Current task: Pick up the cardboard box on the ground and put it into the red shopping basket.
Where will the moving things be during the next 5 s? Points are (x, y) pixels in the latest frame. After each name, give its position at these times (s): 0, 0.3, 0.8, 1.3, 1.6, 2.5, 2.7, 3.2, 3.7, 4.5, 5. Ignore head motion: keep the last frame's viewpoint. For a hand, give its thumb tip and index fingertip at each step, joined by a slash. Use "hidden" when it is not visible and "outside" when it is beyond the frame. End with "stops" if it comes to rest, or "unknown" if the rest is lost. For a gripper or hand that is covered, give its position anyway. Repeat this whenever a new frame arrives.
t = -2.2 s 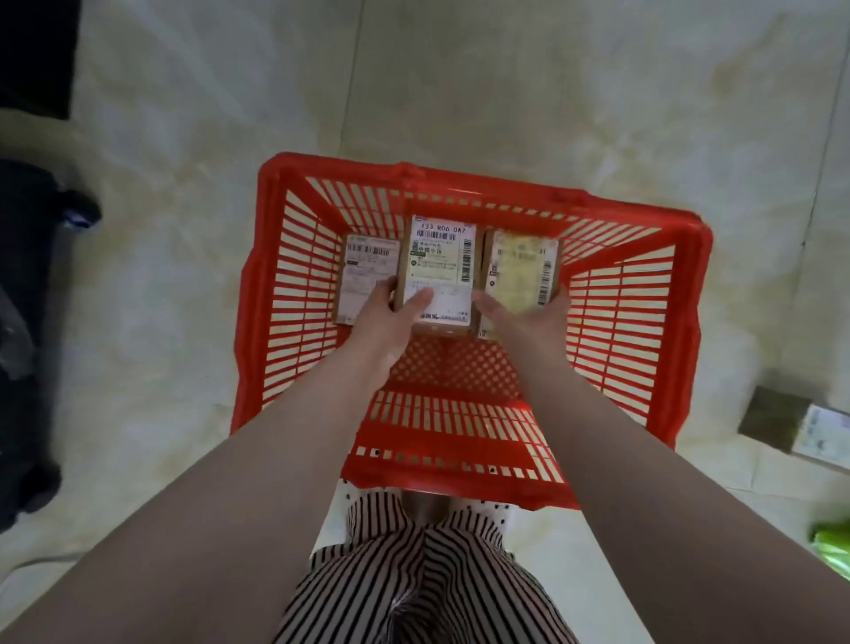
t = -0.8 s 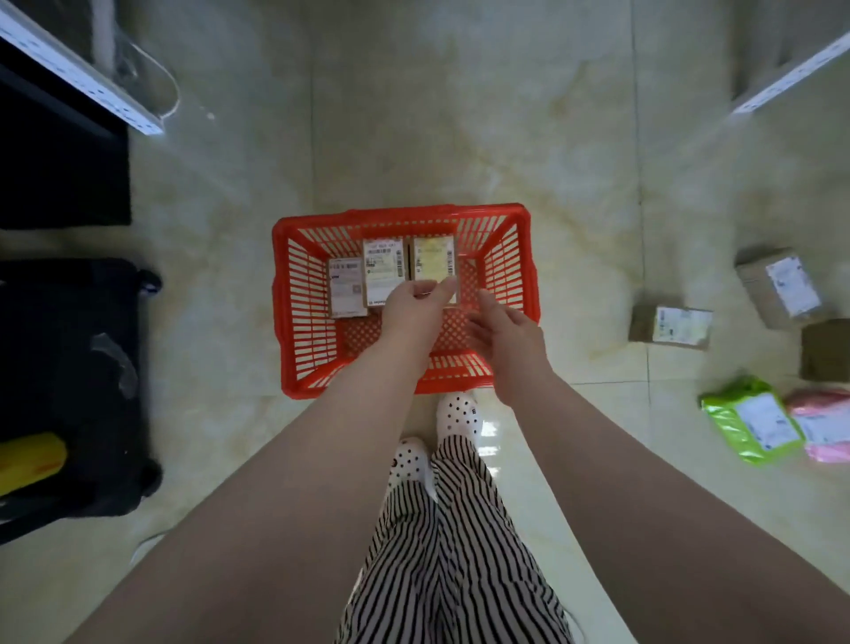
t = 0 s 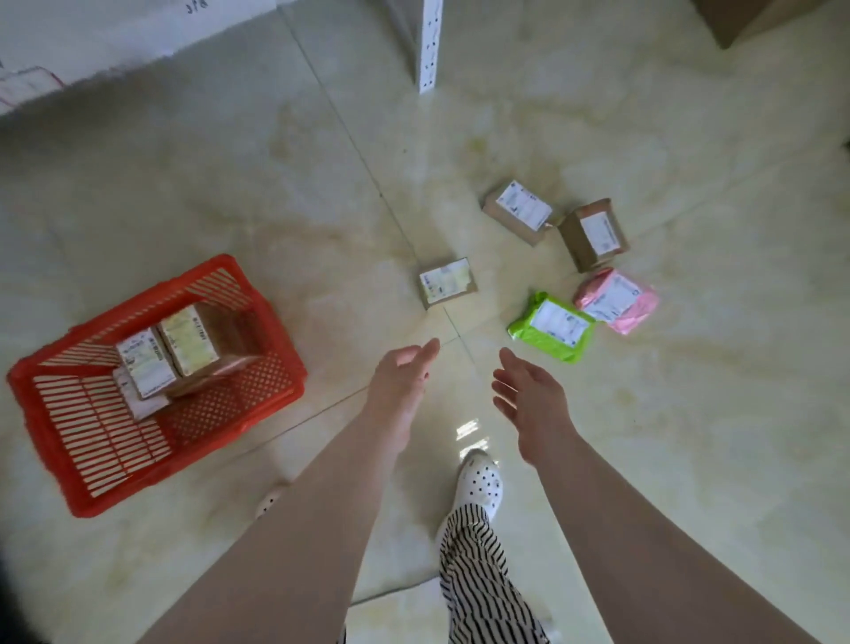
small flat cardboard box with yellowed label: (446, 281) (446, 281) (446, 281) (449, 281) (452, 260) (436, 239) (342, 306) (21, 523) outside (105, 381) (118, 377)
left hand: (440, 338)/(427, 350) (485, 277)/(457, 292) (456, 219)/(428, 233) (442, 266)/(432, 281) (447, 248)/(424, 240) (419, 252)/(380, 259) (329, 331)/(313, 334) outside outside (95, 396)/(100, 403) (115, 383)/(121, 397)
right hand: (499, 351)/(503, 360) (558, 293)/(561, 309) (512, 216)/(529, 229) (468, 260)/(475, 269) (470, 250)/(469, 268) (452, 249)/(449, 250) (350, 318)/(361, 306) (6, 559)/(51, 517) outside (101, 366)/(138, 323) (121, 369)/(170, 322)

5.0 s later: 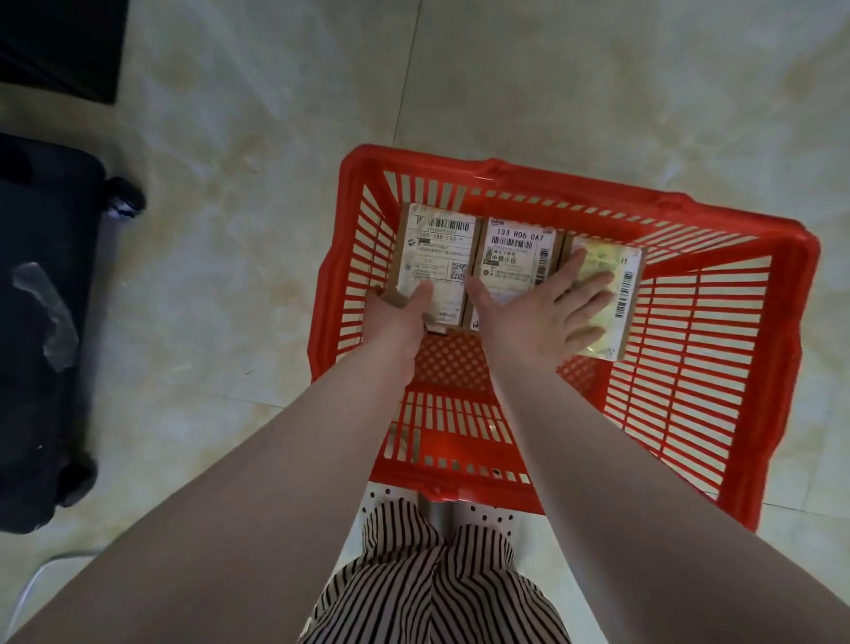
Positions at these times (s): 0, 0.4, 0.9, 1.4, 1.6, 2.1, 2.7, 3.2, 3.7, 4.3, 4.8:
left hand: (433, 277)/(397, 284) (463, 286)/(433, 310) (498, 297)/(472, 321) (773, 440)/(694, 433) unknown
right hand: (469, 270)/(588, 255) (562, 291)/(663, 314) (551, 307)/(628, 342) (835, 424)/(750, 435) unknown

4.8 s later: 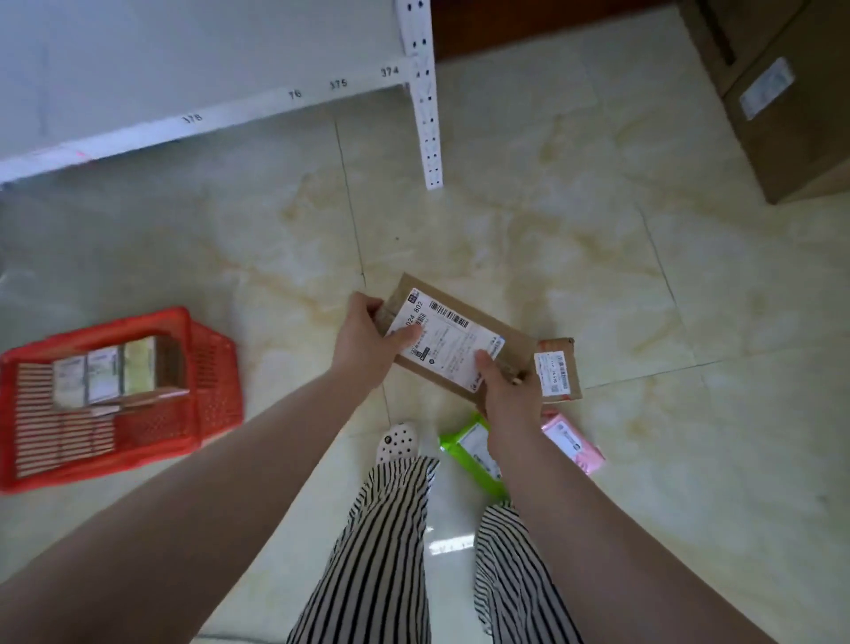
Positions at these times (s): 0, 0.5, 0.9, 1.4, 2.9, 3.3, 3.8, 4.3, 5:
long tan cardboard box with white label: (452, 341) (302, 432) (12, 561) outside (139, 435) stops
left hand: (418, 327)/(386, 310) (235, 449)/(200, 439) outside outside (100, 442)/(84, 439) (6, 458)/(10, 460) (138, 464)/(141, 465) (380, 463)/(378, 460) (550, 360)/(531, 346)
right hand: (476, 352)/(495, 360) (313, 445)/(344, 442) outside/(39, 563) outside (130, 436)/(143, 445) (36, 452)/(57, 457) (178, 486)/(188, 492) (443, 491)/(440, 495) (595, 410)/(587, 418)

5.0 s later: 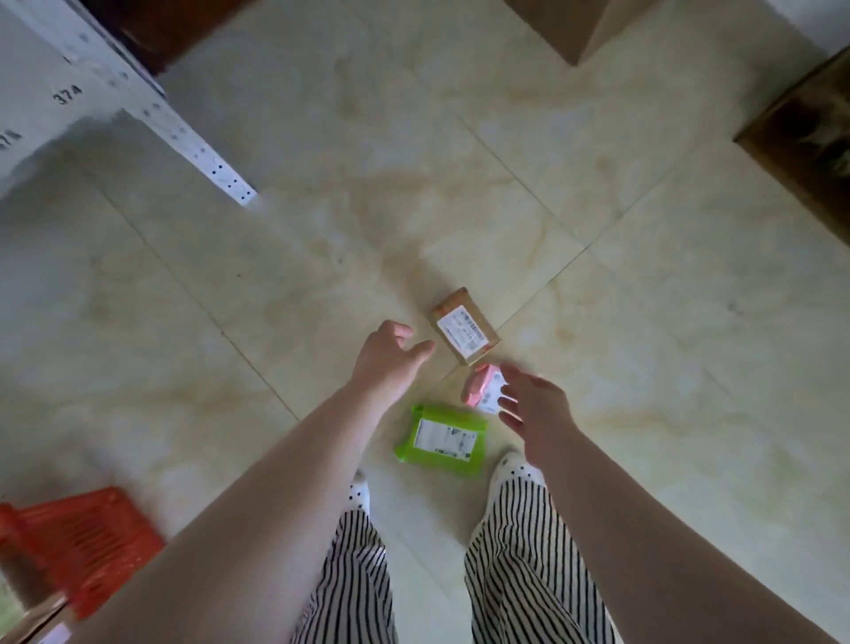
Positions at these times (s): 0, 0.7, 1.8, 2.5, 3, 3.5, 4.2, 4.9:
brown cardboard box with orange-marked tape: (465, 327) (464, 333) (287, 522) outside outside outside outside outside
left hand: (432, 343)/(410, 334) (455, 327)/(431, 319) (212, 632)/(157, 631) outside outside outside outside outside
right hand: (501, 370)/(498, 379) (476, 337)/(477, 344) (299, 580)/(312, 509) outside outside outside outside outside

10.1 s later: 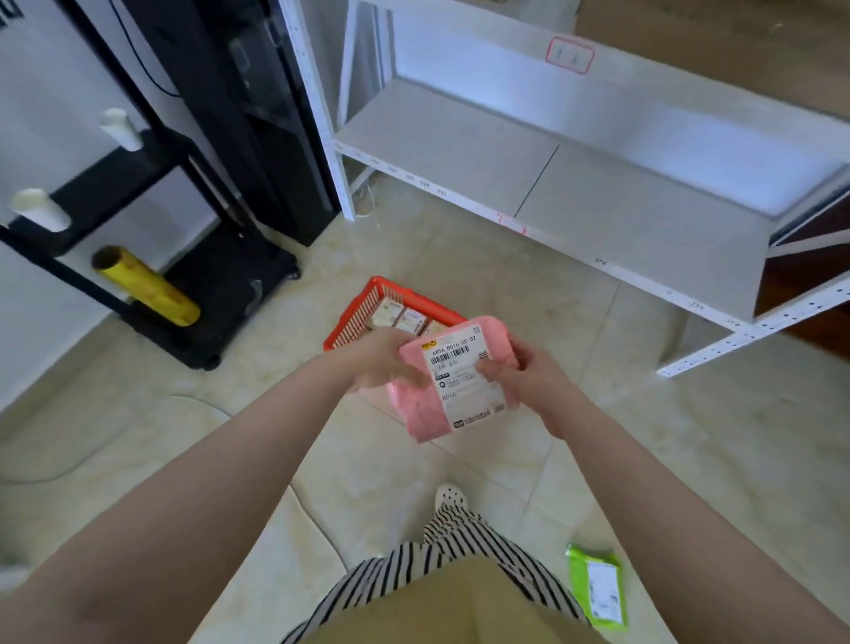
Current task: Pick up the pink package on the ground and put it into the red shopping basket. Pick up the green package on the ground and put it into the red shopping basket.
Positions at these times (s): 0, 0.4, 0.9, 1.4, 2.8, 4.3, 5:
pink plastic package: (454, 377) (401, 315) (389, 296) (410, 368) (407, 376) (402, 375) (426, 370)
left hand: (427, 391)/(433, 367) (380, 306)/(367, 297) (370, 289)/(367, 285) (399, 363)/(394, 357) (403, 368)/(399, 328) (413, 362)/(403, 323) (454, 425)/(453, 424)
right hand: (475, 363)/(486, 338) (424, 306)/(428, 305) (407, 301)/(410, 303) (423, 369)/(426, 370) (416, 376)/(424, 387) (418, 370)/(432, 374) (471, 443)/(469, 448)

